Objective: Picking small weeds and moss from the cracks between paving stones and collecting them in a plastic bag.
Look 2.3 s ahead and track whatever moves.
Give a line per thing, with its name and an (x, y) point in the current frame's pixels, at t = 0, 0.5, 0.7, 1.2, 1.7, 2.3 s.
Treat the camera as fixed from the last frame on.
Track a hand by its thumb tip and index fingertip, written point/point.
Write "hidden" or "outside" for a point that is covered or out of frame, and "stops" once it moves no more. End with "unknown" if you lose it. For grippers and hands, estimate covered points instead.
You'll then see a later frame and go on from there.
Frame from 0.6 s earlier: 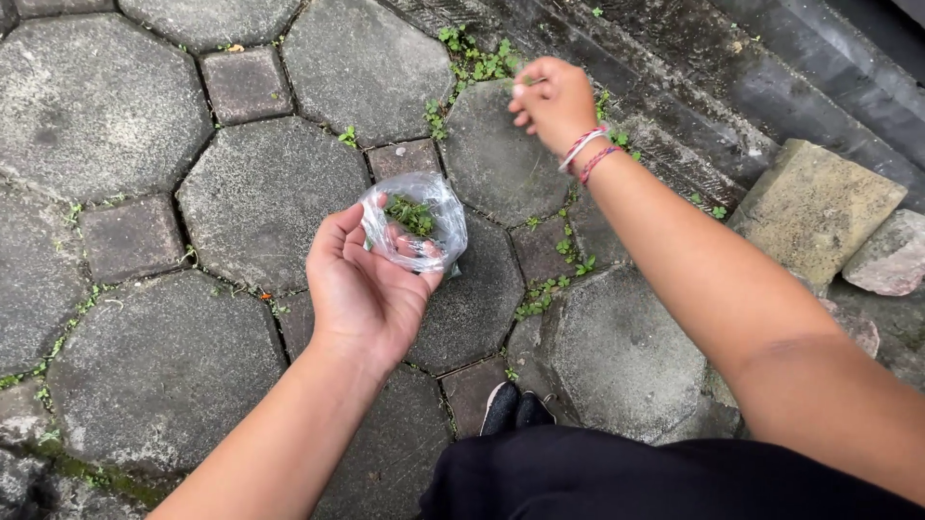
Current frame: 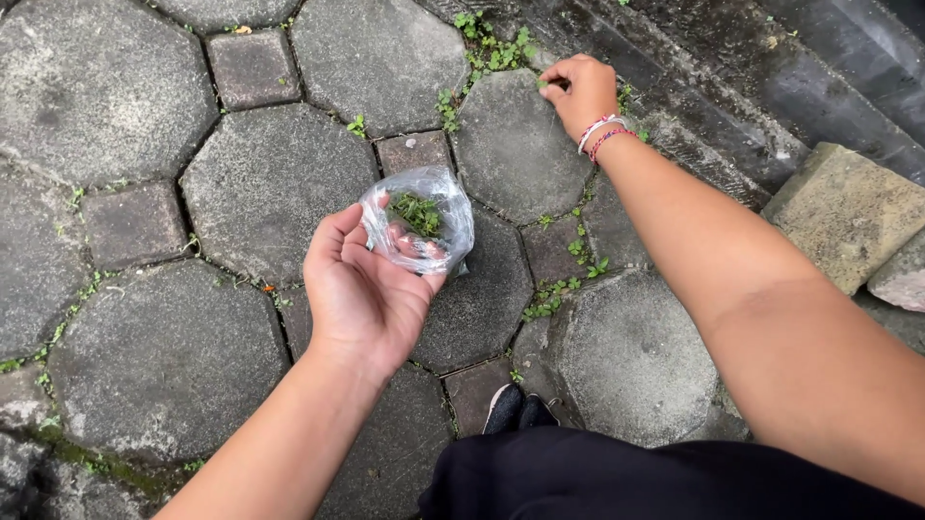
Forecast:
clear plastic bag of weeds: (418, 220) (407, 220) (399, 213) (378, 209) (373, 202) (388, 200)
small green weed sprig: (543, 82) (517, 42) (465, 19) (407, 108) (373, 198) hidden
left hand: (360, 211)/(390, 190) (349, 209)/(369, 197) (342, 202)/(359, 193) (309, 190)/(346, 173) (323, 189)/(346, 172) (388, 208)/(357, 165)
right hand: (542, 87)/(540, 80) (512, 51)/(521, 72) (461, 32)/(474, 40) (404, 113)/(403, 108) (389, 202)/(389, 220) (390, 201)/(378, 136)

